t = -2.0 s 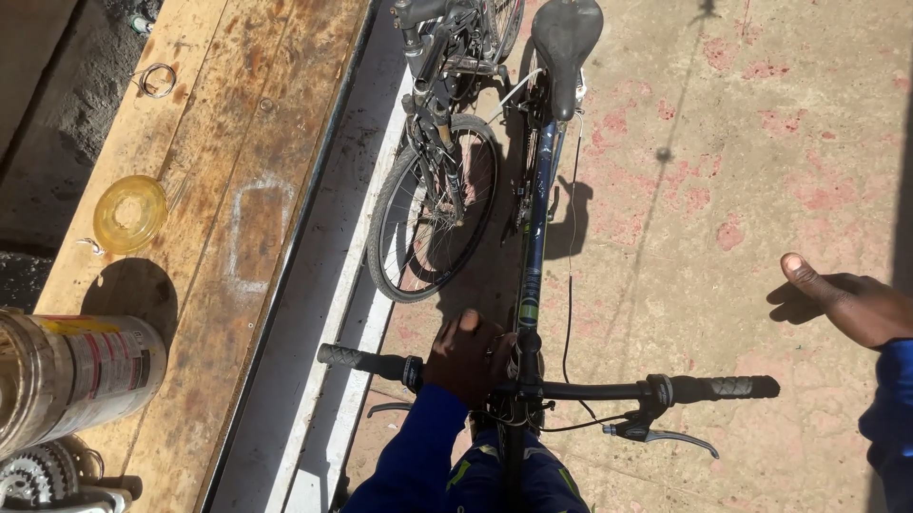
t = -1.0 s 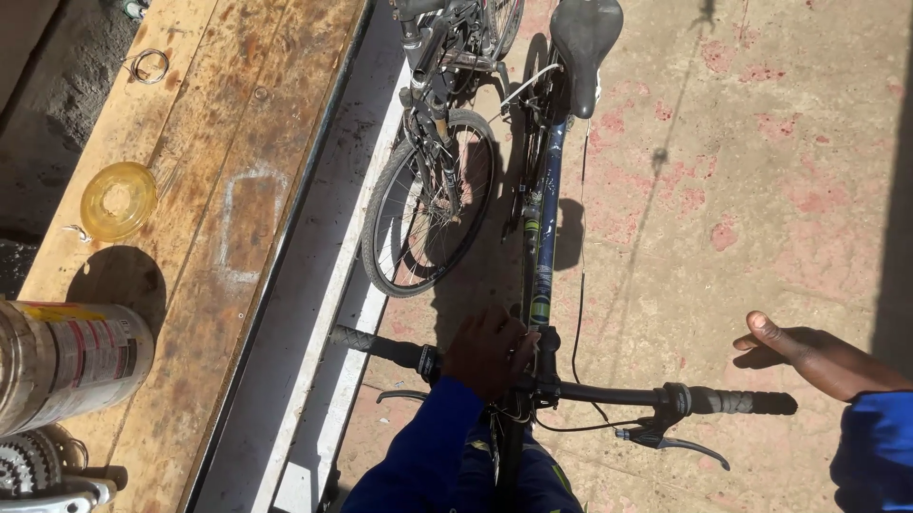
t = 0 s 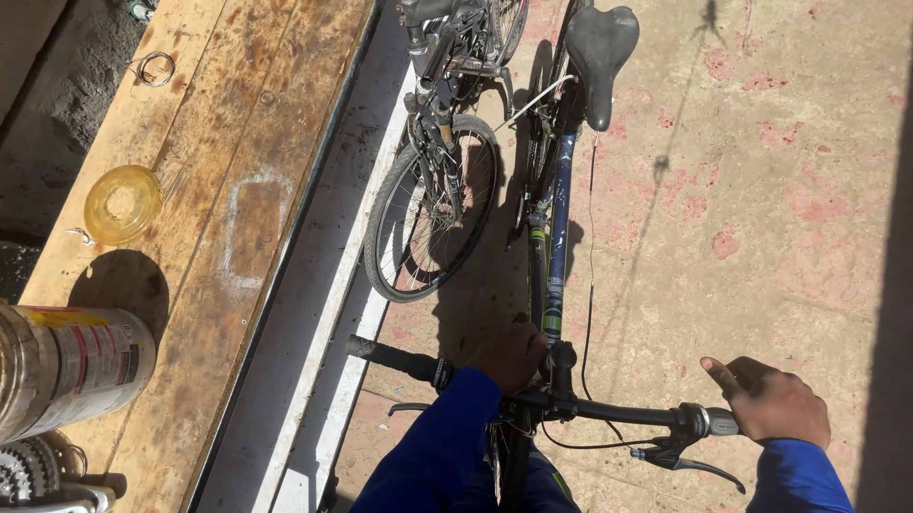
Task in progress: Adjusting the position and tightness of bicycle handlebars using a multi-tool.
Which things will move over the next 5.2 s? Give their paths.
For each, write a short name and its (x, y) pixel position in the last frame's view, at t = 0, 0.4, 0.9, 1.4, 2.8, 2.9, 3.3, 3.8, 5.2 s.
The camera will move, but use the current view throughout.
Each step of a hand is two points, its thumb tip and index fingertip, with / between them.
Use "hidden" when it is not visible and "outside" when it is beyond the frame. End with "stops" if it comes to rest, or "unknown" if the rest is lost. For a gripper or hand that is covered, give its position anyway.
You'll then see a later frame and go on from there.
black folding multi-tool: (536, 370) (533, 372) (534, 361) (523, 350) (542, 310) (550, 324) (546, 334) (518, 332) (430, 304)
left hand: (545, 334)/(534, 361) (542, 336)/(531, 355) (531, 377)/(542, 338) (509, 342)/(521, 345) (569, 299)/(544, 319) (570, 304)/(551, 329) (548, 295)/(548, 293) (524, 326)/(527, 335) (456, 313)/(446, 274)
right hand: (707, 355)/(726, 394) (706, 360)/(722, 396) (708, 359)/(723, 397) (710, 354)/(727, 397) (724, 360)/(734, 391) stops

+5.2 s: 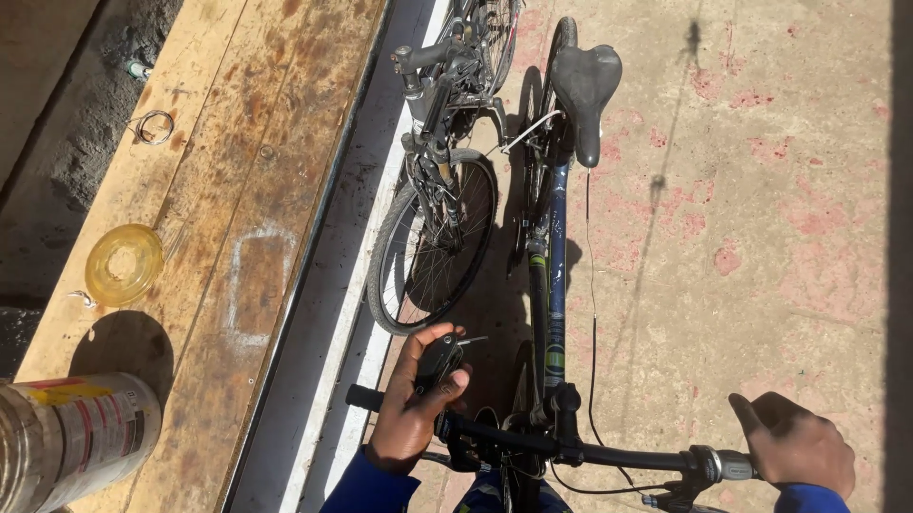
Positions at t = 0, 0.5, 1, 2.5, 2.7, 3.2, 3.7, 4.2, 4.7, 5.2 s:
black folding multi-tool: (438, 363) (510, 486) (514, 458) (541, 401) (543, 397) (547, 392) (549, 394) (543, 397) (536, 397) (527, 401)
left hand: (464, 374)/(452, 329) (528, 492)/(531, 475) (543, 458)/(541, 446) (551, 383)/(552, 393) (554, 383)/(553, 392) (568, 392)/(557, 399) (562, 397)/(556, 392) (542, 403)/(547, 382) (559, 413)/(519, 382) (528, 437)/(516, 423)

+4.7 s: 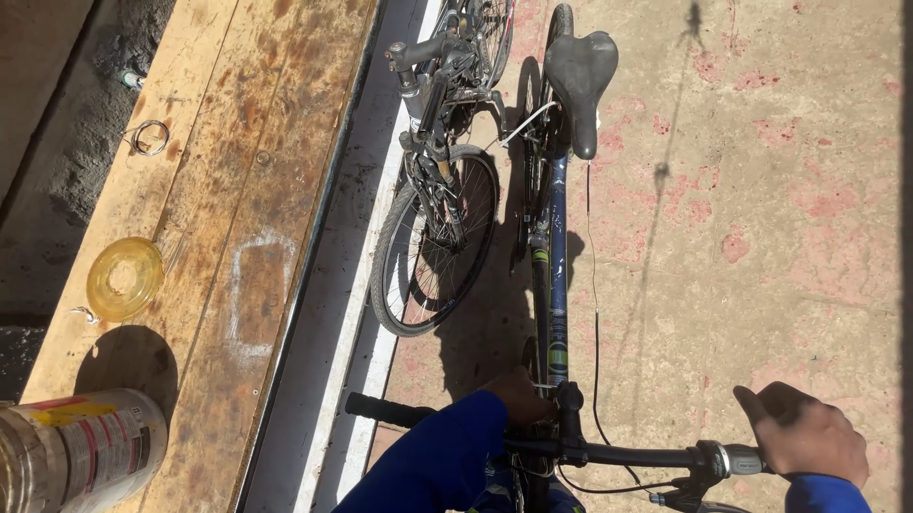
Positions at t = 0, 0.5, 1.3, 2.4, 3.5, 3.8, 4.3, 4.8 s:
left hand: (566, 410)/(524, 379) (535, 435)/(523, 420) (546, 420)/(541, 414) (543, 371)/(552, 386) (538, 372)/(544, 394) (541, 364)/(551, 381) (547, 367)/(541, 376) (530, 370)/(523, 373)
right hand: (739, 386)/(755, 423) (736, 384)/(753, 418) (743, 376)/(755, 412) (747, 375)/(756, 404) stops

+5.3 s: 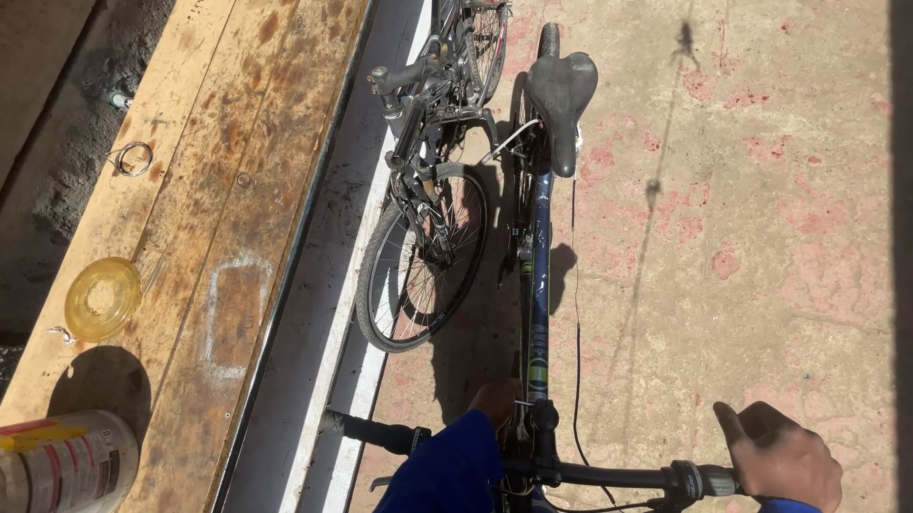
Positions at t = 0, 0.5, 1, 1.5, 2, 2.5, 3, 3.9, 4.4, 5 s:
blue bicycle with black saddle: (539, 329) (541, 330) (541, 328) (541, 329) (535, 329) (535, 329) (533, 328) (528, 329) (524, 368) (524, 350)
black folding multi-tool: (519, 418) (522, 419) (514, 412) (512, 416) (509, 406) (510, 406) (499, 396) (482, 385) (526, 476) (602, 476)
left hand: (510, 393)/(518, 402) (522, 390)/(528, 398) (519, 368)/(527, 408) (517, 392)/(523, 409) (508, 384)/(514, 393) (512, 388)/(503, 394) (482, 373)/(496, 373) (483, 333)/(471, 333) (500, 455)/(493, 425) (333, 421)/(327, 413)
right hand: (719, 404)/(734, 439) (725, 405)/(739, 438) (719, 404)/(732, 438) (720, 408)/(734, 442) (710, 406)/(724, 438) (711, 409)/(724, 442) (710, 405)/(722, 431) (704, 405)/(716, 423) outside/(516, 474) (583, 474)/(595, 487)

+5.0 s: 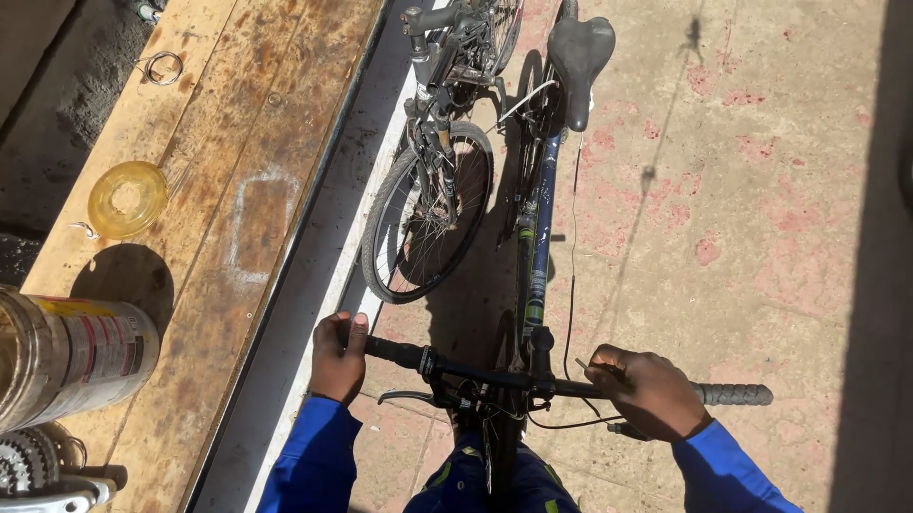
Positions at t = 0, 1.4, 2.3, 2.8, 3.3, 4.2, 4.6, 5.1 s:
blue bicycle with black saddle: (539, 271) (554, 273) (558, 285) (561, 282) (564, 283) (556, 274) stops
black folding multi-tool: (605, 373) (583, 329) (587, 346) (605, 343) (603, 343) (780, 359) (759, 384) (718, 390)
left hand: (359, 318)/(349, 317) (401, 316)/(407, 314) (409, 317)/(416, 311) (411, 319)/(419, 311) (410, 316)/(418, 310) (389, 304)/(395, 294) (382, 311)/(388, 300) (379, 292)/(383, 283)
right hand: (588, 370)/(596, 384) (579, 334)/(591, 326) (585, 329)/(608, 338) (587, 361)/(591, 352) (581, 349)/(591, 348) (760, 364)/(767, 343) (735, 375)/(746, 364) (696, 392)/(697, 380)

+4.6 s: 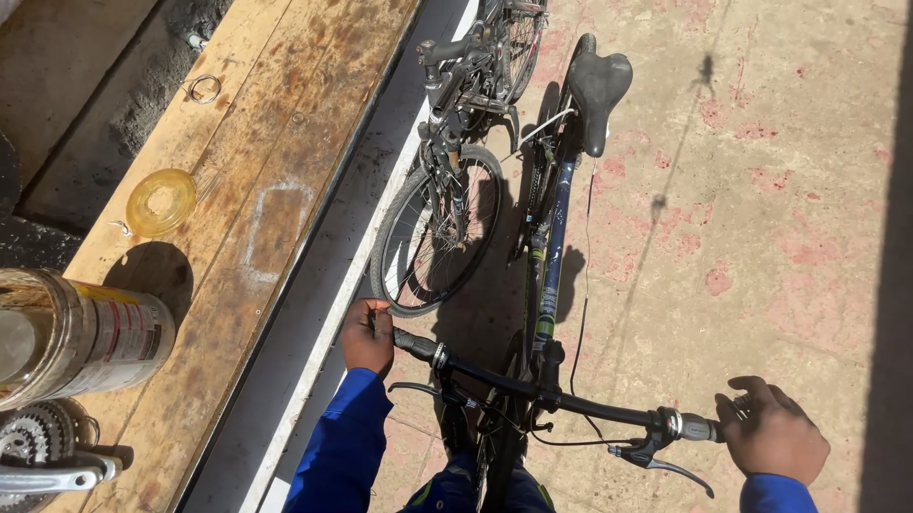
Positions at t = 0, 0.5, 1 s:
blue bicycle with black saddle: (549, 288) (546, 292) (500, 316)
black folding multi-tool: (746, 408) (704, 412) (608, 457)
left hand: (380, 316)/(386, 306) (378, 299)/(383, 290) (463, 390)/(410, 393)
right hand: (722, 398)/(734, 388) (682, 412)/(684, 401) (583, 453)/(594, 442)

